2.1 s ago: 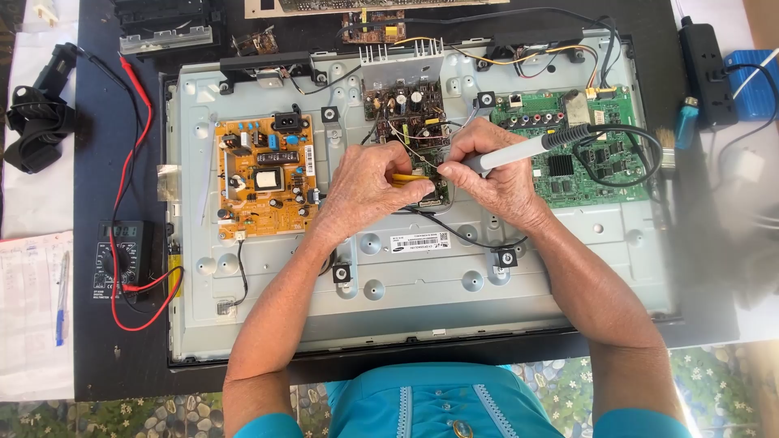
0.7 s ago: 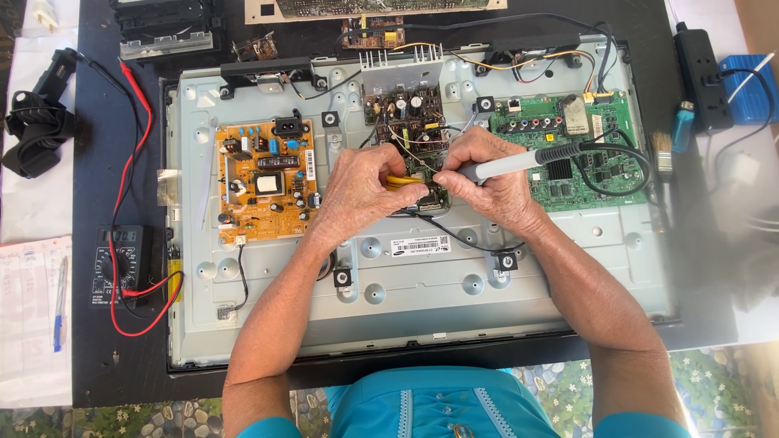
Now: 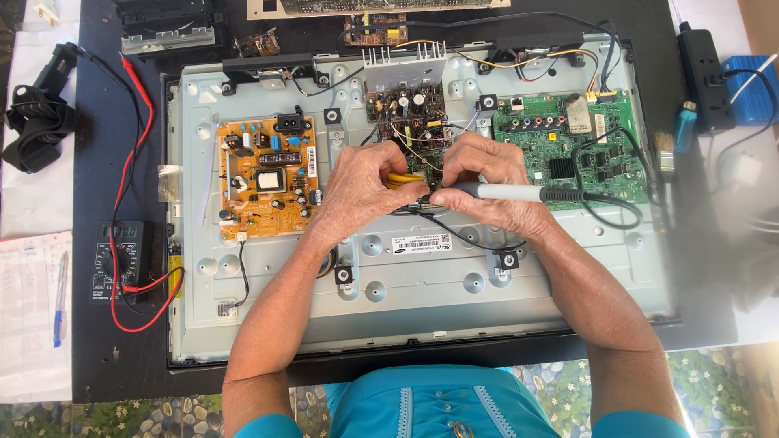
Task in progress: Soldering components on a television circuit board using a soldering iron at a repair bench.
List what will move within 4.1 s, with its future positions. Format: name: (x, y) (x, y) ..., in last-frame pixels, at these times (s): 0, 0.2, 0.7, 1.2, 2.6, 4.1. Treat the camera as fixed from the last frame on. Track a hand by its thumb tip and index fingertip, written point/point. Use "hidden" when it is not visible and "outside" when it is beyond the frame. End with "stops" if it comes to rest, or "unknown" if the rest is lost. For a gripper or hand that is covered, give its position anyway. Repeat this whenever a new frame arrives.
white and grey soldering iron: (509, 191) (513, 177) (509, 188) (514, 185) (514, 185) (523, 182)
right hand: (427, 195)/(444, 184) (443, 175)/(447, 182) (441, 180)/(445, 188) (444, 171)/(451, 186) (443, 168)/(451, 184) (448, 165)/(455, 187)

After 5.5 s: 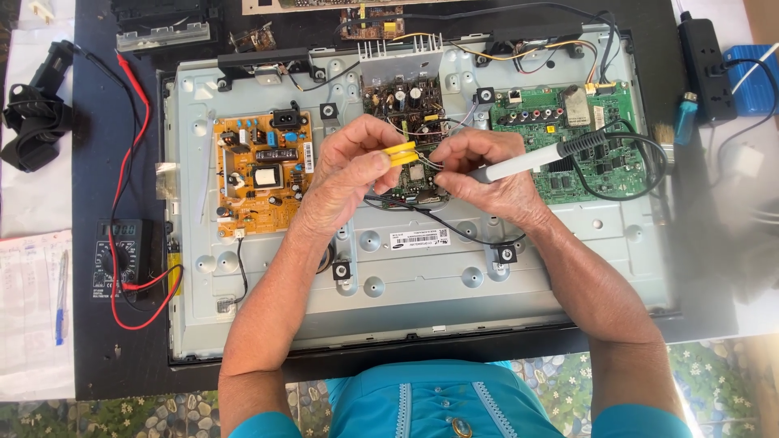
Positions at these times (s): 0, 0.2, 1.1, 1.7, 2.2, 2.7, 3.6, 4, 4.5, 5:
white and grey soldering iron: (521, 163) (531, 166) (518, 173) (529, 173) (534, 168) (524, 164) (559, 143) (540, 149) (550, 151) (534, 160)
yellow solder wire spool: (399, 155) (399, 152) (411, 167) (399, 155) (415, 159) (435, 169) (467, 150) (448, 157) (427, 147) (431, 147)
left hand: (390, 161)/(401, 145) (389, 159)/(400, 141) (420, 186)/(413, 156) (410, 165)/(400, 146) (406, 158)/(415, 148) (433, 163)/(435, 160) (446, 157)/(463, 160) (431, 159)/(446, 148) (410, 152)/(422, 139) (413, 150)/(427, 142)
right hand: (433, 176)/(437, 160) (437, 166)/(443, 156) (439, 159)/(444, 175) (448, 156)/(454, 172) (462, 144)/(450, 130) (446, 173)/(445, 162) (486, 155)/(475, 154) (462, 163)/(453, 156) (462, 152)/(466, 139) (448, 160)/(459, 150)

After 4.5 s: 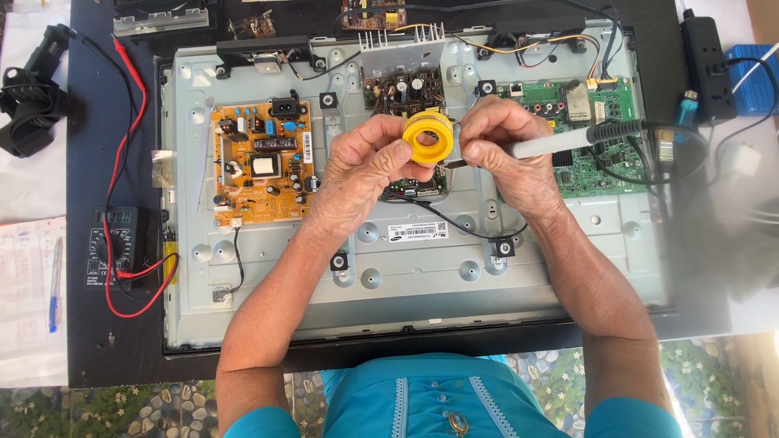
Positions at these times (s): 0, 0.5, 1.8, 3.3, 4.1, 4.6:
white and grey soldering iron: (550, 144) (534, 153) (543, 151) (507, 127) stops
yellow solder wire spool: (427, 137) (431, 138) (413, 125) (389, 123) (397, 132) (398, 131)
left hand: (410, 142)/(422, 129) (412, 140)/(427, 132) (400, 138)/(410, 121) (380, 129)/(383, 115) (391, 135)/(395, 112) (393, 131)/(398, 112)
right hand: (462, 143)/(466, 131) (448, 151)/(459, 141) (467, 133)/(483, 129) (434, 146)/(442, 126) (440, 134)/(446, 119) (438, 134)/(446, 117)

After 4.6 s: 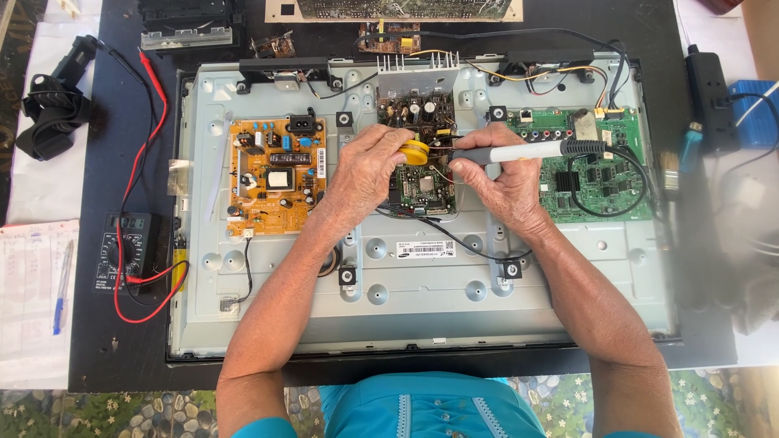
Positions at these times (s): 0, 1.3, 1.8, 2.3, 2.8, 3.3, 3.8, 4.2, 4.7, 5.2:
white and grey soldering iron: (525, 151) (530, 152) (531, 151) (528, 156) (511, 167) (499, 180) (499, 180) (498, 178) (498, 177) (507, 173)
yellow solder wire spool: (413, 152) (409, 152) (402, 155) (401, 154) (406, 155) (408, 154) (407, 155) (407, 156) (406, 157) (398, 168)
left hand: (408, 152)/(413, 134) (409, 152)/(407, 135) (404, 153)/(402, 137) (407, 159)/(401, 138) (405, 158)/(415, 139) (407, 158)/(416, 139) (410, 163)/(418, 143) (410, 164)/(419, 144) (406, 161)/(416, 143) (401, 168)/(411, 153)
right hand: (452, 157)/(460, 141) (452, 157)/(462, 144) (455, 156)/(463, 141) (454, 160)/(463, 143) (443, 169)/(451, 150) (435, 176)/(441, 158) (434, 177)/(440, 158) (435, 174)/(440, 156) (435, 175)/(440, 156) (439, 177)/(445, 162)

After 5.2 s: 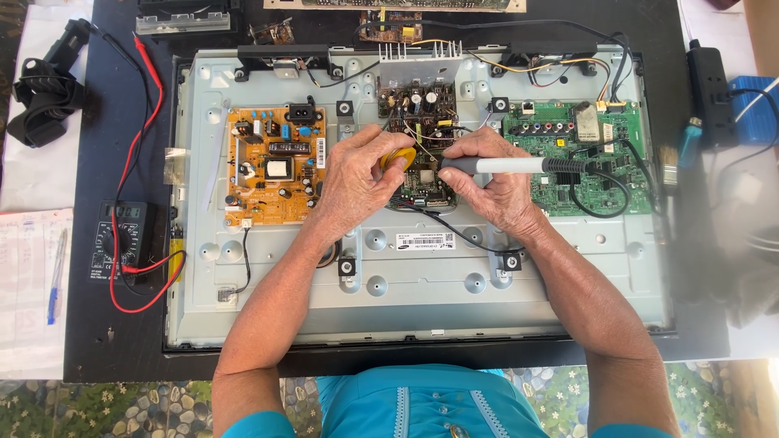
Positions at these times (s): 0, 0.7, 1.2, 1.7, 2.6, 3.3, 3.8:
white and grey soldering iron: (509, 164) (555, 147) (535, 147) (516, 168) stops
yellow solder wire spool: (398, 158) (406, 160) (419, 173) stops
left hand: (401, 159)/(412, 143) (403, 158)/(419, 143) (412, 166)/(432, 158) (422, 175)/(438, 167) (425, 178)/(435, 169) stops
right hand: (440, 168)/(446, 152) (475, 150)/(477, 146) (466, 156)/(469, 158) (451, 169)/(458, 169) stops

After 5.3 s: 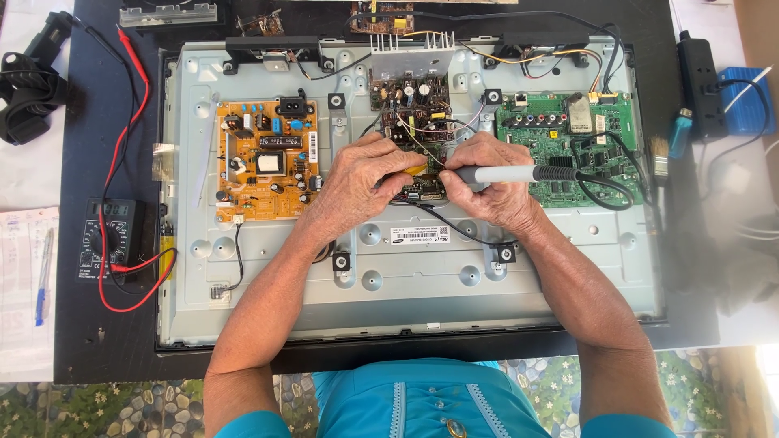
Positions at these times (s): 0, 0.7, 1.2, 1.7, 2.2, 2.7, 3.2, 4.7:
white and grey soldering iron: (505, 174) (503, 174) (513, 173) (504, 175) (505, 177) (501, 176) (504, 179) (521, 169)

